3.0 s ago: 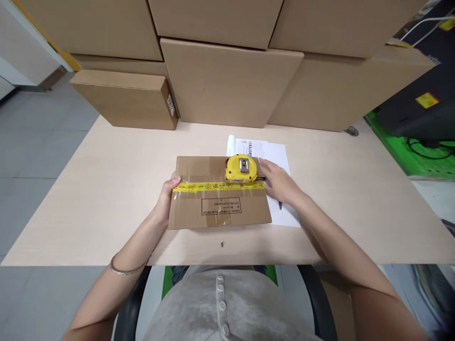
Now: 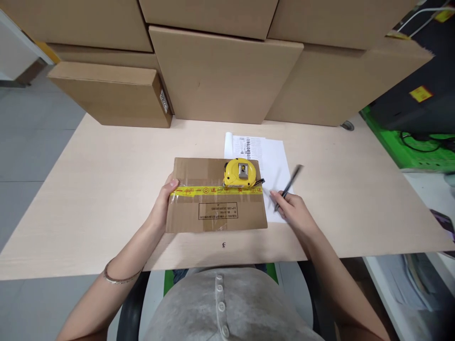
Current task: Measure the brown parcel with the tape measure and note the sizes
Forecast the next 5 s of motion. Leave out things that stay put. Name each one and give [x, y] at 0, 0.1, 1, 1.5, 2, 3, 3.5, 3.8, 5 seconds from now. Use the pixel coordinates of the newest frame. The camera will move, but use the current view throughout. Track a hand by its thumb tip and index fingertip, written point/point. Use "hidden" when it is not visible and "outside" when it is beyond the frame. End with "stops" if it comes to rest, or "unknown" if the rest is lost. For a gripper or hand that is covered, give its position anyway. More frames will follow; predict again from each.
brown cardboard parcel with yellow tape: [217, 195] [218, 194] [215, 193] [212, 201] [213, 195] [217, 194] [213, 200] [212, 201] [212, 205]
yellow tape measure: [240, 173] [240, 173] [231, 172] [164, 179] [240, 176] [242, 180] [189, 178] [272, 164] [156, 189]
black pen: [288, 188] [277, 187] [272, 215] stops
left hand: [183, 177]/[191, 171] [183, 177]/[190, 171] [166, 172]/[190, 171] [160, 169]/[186, 168] [178, 186]/[190, 175] [177, 181]/[191, 169] [155, 170]/[183, 157] unknown
right hand: [270, 190]/[280, 207] [271, 188]/[281, 207] [229, 183]/[232, 164] [172, 189]/[164, 163] [243, 188]/[239, 169] [237, 192]/[241, 177] [192, 190]/[198, 170] [264, 159]/[272, 165] [168, 190]/[150, 175]

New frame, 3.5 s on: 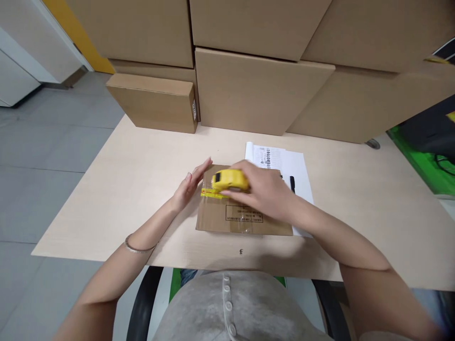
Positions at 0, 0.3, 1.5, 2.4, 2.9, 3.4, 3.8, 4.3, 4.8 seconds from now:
brown cardboard parcel with yellow tape: [242, 204] [243, 204] [249, 206] [256, 193] [254, 194] [253, 196] [248, 195] [246, 198] [245, 205]
yellow tape measure: [230, 180] [304, 175] [213, 180] [338, 190] [289, 182] [271, 170] [340, 213] [284, 151] [247, 150]
right hand: [223, 192]/[229, 174] [293, 169]/[299, 177] [210, 189]/[195, 174] [328, 199]/[323, 179] [282, 198]/[279, 175] [257, 190]/[264, 169] [337, 212]/[332, 209] [282, 142]/[283, 152] [236, 163]/[238, 147]

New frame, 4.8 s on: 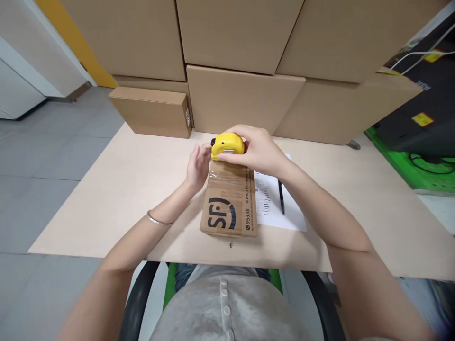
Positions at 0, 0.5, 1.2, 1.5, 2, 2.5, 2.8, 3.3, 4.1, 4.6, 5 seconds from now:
brown cardboard parcel with yellow tape: [230, 197] [232, 191] [231, 196] [232, 191] [226, 184] [232, 189] [229, 193] stops
yellow tape measure: [227, 146] [270, 149] [242, 148] [242, 136] [273, 153] [281, 182] [256, 174] [234, 183] stops
black pen: [281, 195] [281, 195] [281, 195] [281, 195] [281, 195] [281, 195] [281, 195] [281, 195] [311, 226] [299, 244] [300, 245]
left hand: [196, 140]/[216, 146] [217, 153]/[216, 149] [200, 138]/[218, 148] [174, 159]/[201, 145] [196, 216]/[196, 181] [199, 169]/[209, 165] [197, 170]/[213, 181] [198, 174]/[209, 175] [200, 173]/[210, 177] stops
right hand: [218, 157]/[221, 144] [258, 161]/[260, 151] [232, 160]/[238, 149] [235, 141]/[241, 134] [274, 143]/[269, 155] [275, 174]/[275, 178] [249, 174]/[247, 160] [243, 171]/[246, 165] [277, 206]/[283, 216] [270, 220]/[278, 229] [269, 221]/[277, 230]

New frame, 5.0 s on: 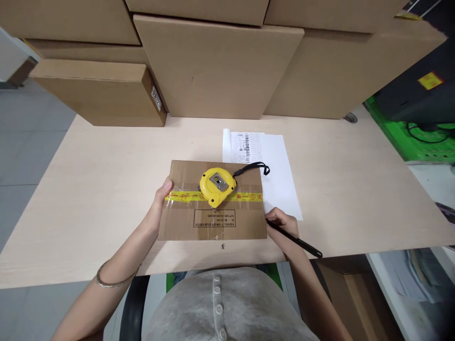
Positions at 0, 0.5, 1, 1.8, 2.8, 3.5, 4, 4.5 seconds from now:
yellow tape measure: [217, 186] [217, 186] [217, 186] [219, 190] [272, 183] [246, 183] [242, 162] [326, 236]
black pen: [294, 239] [293, 235] [279, 185] [262, 234] stops
left hand: [174, 176]/[189, 175] [174, 177]/[189, 173] [177, 181]/[187, 174] [156, 180]/[184, 179] [174, 191]/[182, 180] [173, 190]/[181, 180] [144, 173]/[172, 164] [108, 174]/[160, 148]
right hand: [261, 216]/[270, 225] [267, 210]/[273, 221] [275, 190]/[281, 206] [220, 202]/[213, 176] [262, 195]/[263, 178] [238, 198]/[244, 182] [222, 173]/[239, 157] [310, 239]/[307, 216]

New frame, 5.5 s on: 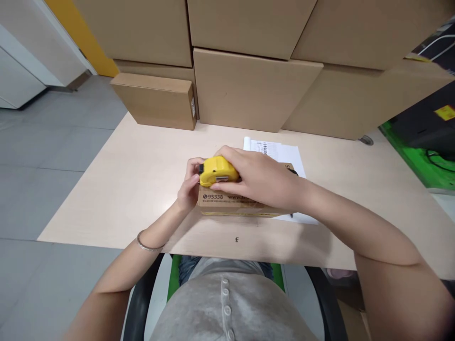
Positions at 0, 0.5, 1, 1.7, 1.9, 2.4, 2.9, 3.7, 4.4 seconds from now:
brown cardboard parcel with yellow tape: [243, 196] [249, 186] [250, 187] [249, 189] [249, 187] [247, 185] [248, 193] [243, 205] [243, 200]
yellow tape measure: [218, 171] [330, 175] [316, 176] [301, 156] [343, 187] [332, 204] [292, 184] [232, 152] [286, 153]
left hand: [196, 172]/[202, 168] [202, 177]/[202, 168] [200, 175]/[202, 167] [190, 215]/[208, 158] [209, 226]/[213, 161] [209, 214]/[212, 159] [237, 248]/[239, 201] [205, 139]/[229, 148] [223, 158]/[225, 155]
right hand: [211, 184]/[215, 171] [316, 185]/[320, 176] [302, 187]/[306, 180] [279, 170]/[289, 159] [326, 191]/[332, 186] [320, 209]/[319, 198] unknown

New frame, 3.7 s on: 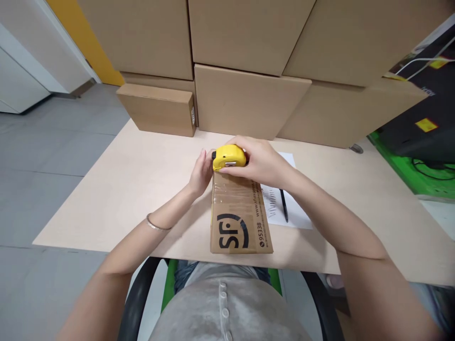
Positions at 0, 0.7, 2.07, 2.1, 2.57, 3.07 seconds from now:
brown cardboard parcel with yellow tape: [239, 208] [239, 204] [229, 196] stops
yellow tape measure: [229, 157] [280, 160] [306, 168] [304, 171] [277, 160] [242, 178]
left hand: [204, 145]/[226, 154] [220, 163]/[223, 160] unknown
right hand: [220, 170]/[225, 156] [269, 171]/[274, 161] [304, 156]/[306, 173] [301, 159]/[304, 174] [272, 154]/[274, 146] [242, 166]/[238, 161]

